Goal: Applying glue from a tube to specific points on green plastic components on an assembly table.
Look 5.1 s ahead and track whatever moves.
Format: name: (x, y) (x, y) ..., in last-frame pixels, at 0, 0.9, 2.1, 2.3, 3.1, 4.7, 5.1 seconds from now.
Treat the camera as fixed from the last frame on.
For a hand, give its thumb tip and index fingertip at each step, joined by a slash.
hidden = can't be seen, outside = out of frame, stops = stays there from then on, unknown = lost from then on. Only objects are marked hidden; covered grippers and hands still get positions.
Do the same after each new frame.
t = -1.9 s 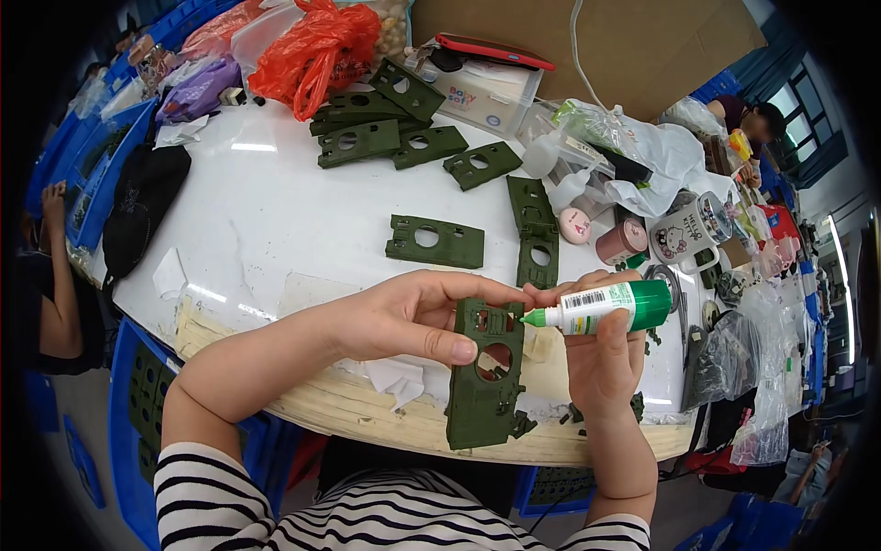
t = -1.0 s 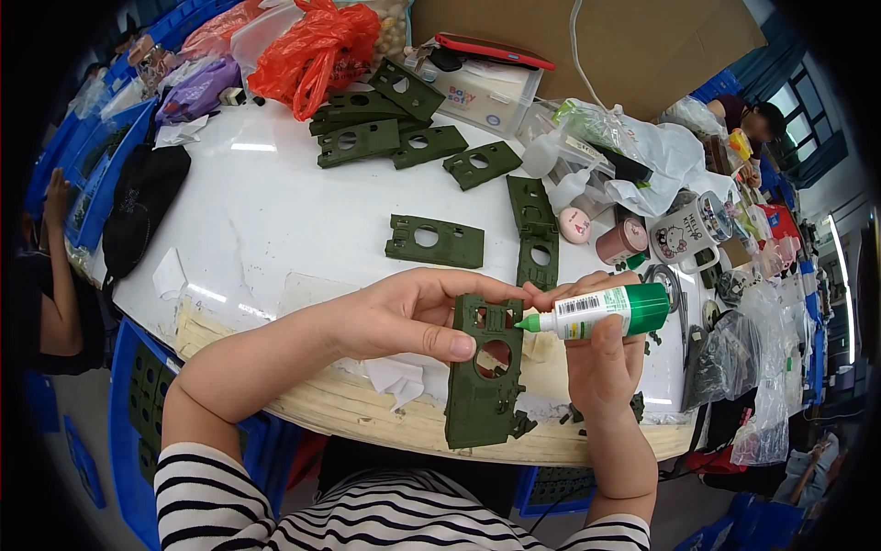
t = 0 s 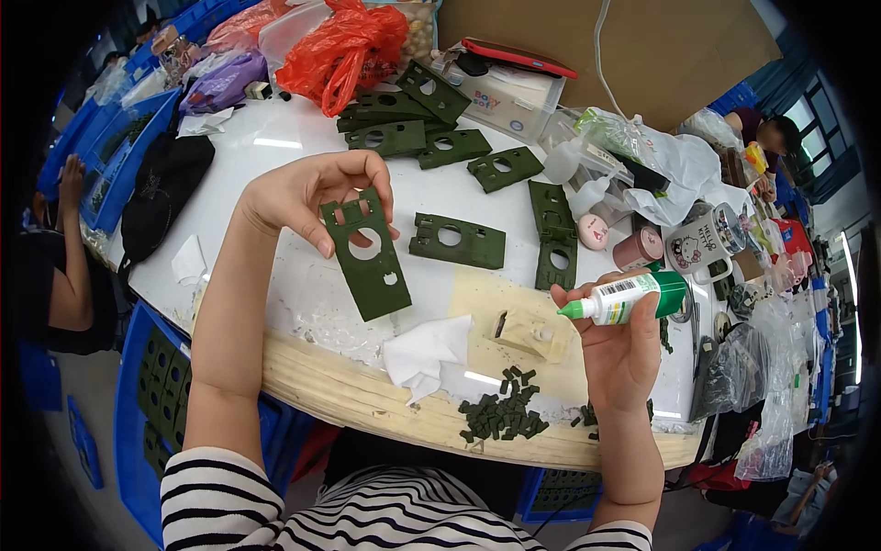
green plastic tank hull: (368, 258) (426, 281) hidden hidden hidden hidden (420, 269)
green plastic tank hull: (458, 241) (459, 222) stops
green plastic tank hull: (385, 138) (385, 138) (522, 301) (522, 298) (522, 298) hidden (528, 291)
left hand: (333, 268)/(387, 198) (403, 254)/(411, 211) (490, 342)/(519, 265) stops
right hand: (658, 298)/(617, 277) (664, 299)/(618, 277) (653, 316)/(631, 280) (646, 315)/(631, 280) (622, 319)/(629, 280) (625, 321)/(625, 284) (664, 313)/(639, 277)

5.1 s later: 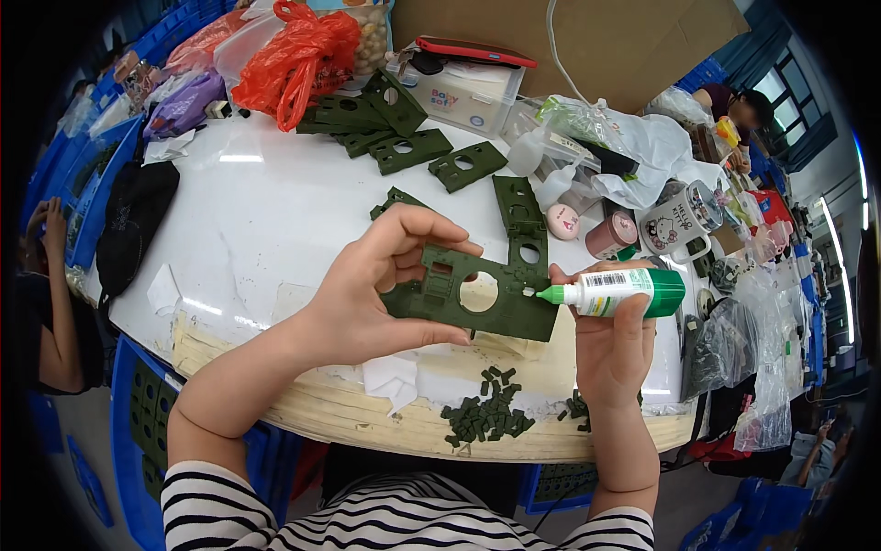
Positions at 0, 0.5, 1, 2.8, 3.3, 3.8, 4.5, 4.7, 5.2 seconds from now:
white and green glue bottle: (615, 293) (584, 324) (561, 328) (559, 331) (557, 331) (599, 315) stops
green plastic tank hull: (489, 296) (479, 371) (479, 376) (479, 375) (479, 376) (477, 373) stops
left hand: (460, 344)/(462, 234) (470, 363)/(509, 287) (470, 361)/(511, 299) (475, 355)/(514, 296) (475, 355)/(514, 296) (470, 359)/(511, 295) (465, 355)/(509, 292) (466, 357)/(509, 290) (467, 353)/(514, 295)
right hand: (640, 302)/(612, 266) (595, 350)/(571, 292) (547, 355)/(547, 298) (551, 353)/(542, 304) (548, 351)/(540, 305) (612, 328)/(589, 286) (597, 324)/(584, 286) (594, 325)/(583, 286) (607, 326)/(584, 291)

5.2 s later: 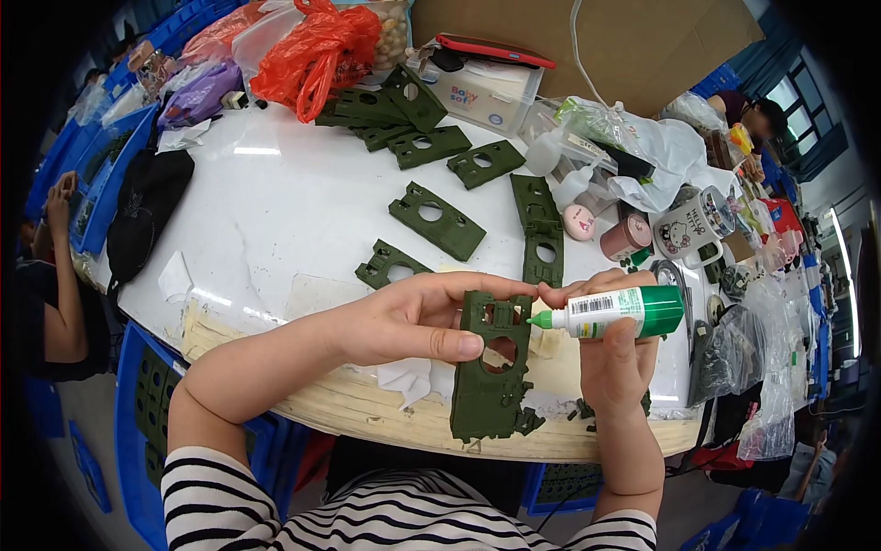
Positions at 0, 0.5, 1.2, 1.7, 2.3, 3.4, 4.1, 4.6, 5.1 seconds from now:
white and green glue bottle: (610, 313) (607, 316) (620, 301) (626, 300) (625, 299) (623, 299) (643, 293) (652, 287) (616, 293)
green plastic tank hull: (490, 365) (490, 365) (485, 366) (325, 188) (322, 291) (392, 296) (368, 271) stops
green plastic tank hull: (486, 164) (486, 164) (486, 164) (486, 164) (486, 164) (486, 164) (497, 161) (518, 196) (508, 304)
left hand: (485, 348)/(532, 292) (484, 346)/(533, 292) (476, 354)/(523, 283) (310, 176)/(334, 132) (288, 286)/(353, 228) (359, 298)/(379, 250) (491, 177)/(480, 146) (478, 227)/(500, 167) (480, 338)/(511, 271)
right hand: (623, 325)/(601, 290) (615, 328)/(596, 292) (646, 308)/(611, 281) (658, 305)/(618, 277) (650, 301)/(618, 275) (651, 304)/(616, 275) (662, 298)/(635, 270) (677, 292)/(648, 263) (626, 303)/(608, 272)

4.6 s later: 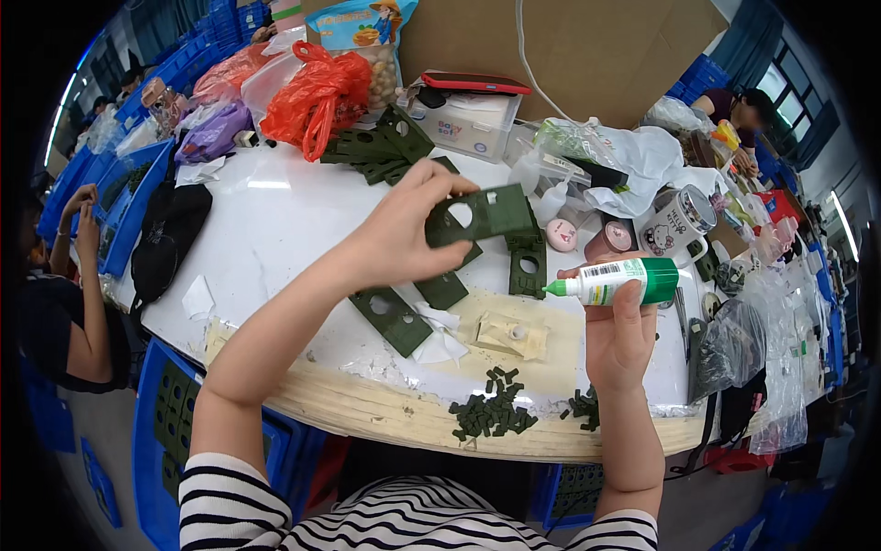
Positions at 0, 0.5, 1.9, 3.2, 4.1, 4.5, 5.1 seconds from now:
white and green glue bottle: (615, 282) (580, 290) (576, 295) (574, 297) (548, 318) (537, 323) (535, 324)
green plastic tank hull: (479, 215) (477, 304) (475, 308) (474, 307) (483, 370) stops
left hand: (460, 245)/(475, 192) (466, 342)/(485, 279) (470, 342)/(487, 284) (467, 346)/(480, 283) (473, 373)/(512, 309) (471, 375)/(512, 318) (472, 375)/(513, 319)
right hand: (637, 284)/(611, 261) (587, 297)/(574, 273) (577, 303)/(570, 278) (576, 303)/(566, 279) (552, 336)/(537, 300) (527, 343)/(527, 299) (525, 345)/(522, 301)

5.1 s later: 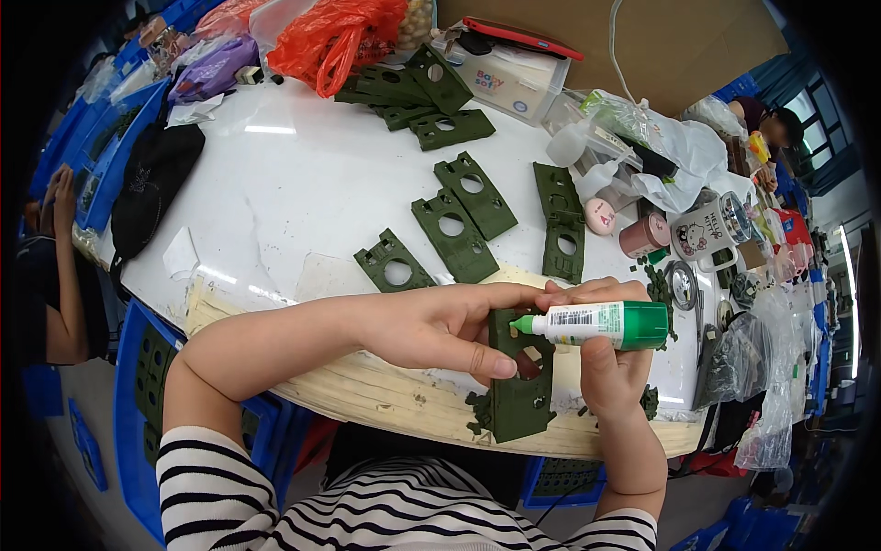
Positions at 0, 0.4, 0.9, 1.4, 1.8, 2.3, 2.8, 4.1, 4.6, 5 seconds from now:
white and green glue bottle: (593, 324) (596, 322) (595, 327) (595, 328) (615, 319) (630, 307) (627, 308) (628, 309) (648, 293) (653, 292)
green plastic tank hull: (522, 375) (522, 374) (521, 375) (521, 375) (520, 375) (523, 374) (523, 373) (522, 373) (482, 342) (355, 320)
left hand: (509, 372)/(554, 308) (510, 373)/(554, 309) (510, 372)/(550, 303) (509, 371)/(554, 301) (509, 374)/(557, 303) (508, 373)/(559, 296) (508, 373)/(561, 295) (505, 369)/(558, 298) (454, 364)/(536, 264) (324, 330)/(398, 288)
right hand: (582, 348)/(578, 293) (593, 344)/(581, 294) (593, 347)/(579, 298) (591, 348)/(580, 301) (626, 335)/(602, 294) (643, 319)/(618, 290) (636, 318)/(618, 292) (640, 323)/(614, 294) (683, 298)/(640, 272) (687, 294)/(646, 270)

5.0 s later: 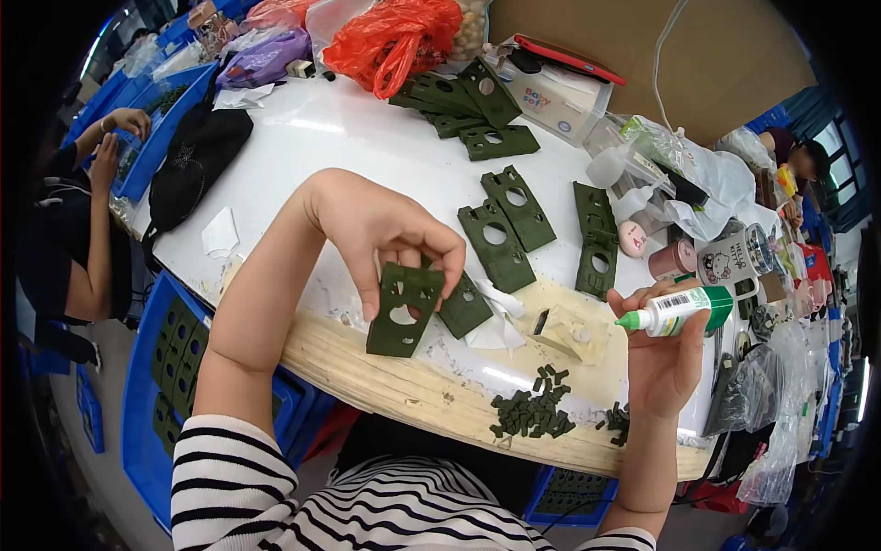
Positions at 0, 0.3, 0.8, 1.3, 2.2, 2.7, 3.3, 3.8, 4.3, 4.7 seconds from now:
white and green glue bottle: (677, 311) (687, 314) (682, 309) (688, 307) (699, 312) (694, 336) (694, 336) (670, 324) (661, 325) (659, 323)
green plastic tank hull: (405, 311) (391, 325) (427, 300) (401, 265) stops
green plastic tank hull: (500, 142) (500, 142) (500, 142) (504, 138) (568, 238) (588, 303) (562, 308) (559, 315) stops
left hand: (366, 321)/(441, 288) (357, 331)/(408, 290) (390, 302)/(424, 249) (489, 159)/(474, 137) (517, 269)/(537, 182) (540, 328)/(586, 248) (531, 341)/(560, 270) (521, 351)/(552, 277) stops
right hand: (708, 315)/(672, 290) (717, 317)/(679, 294) (709, 310)/(674, 287) (715, 308)/(682, 288) (726, 325)/(694, 292) (730, 352)/(684, 317) (726, 358)/(683, 313) (668, 335)/(663, 299) (650, 334)/(656, 299) (650, 330)/(654, 300)

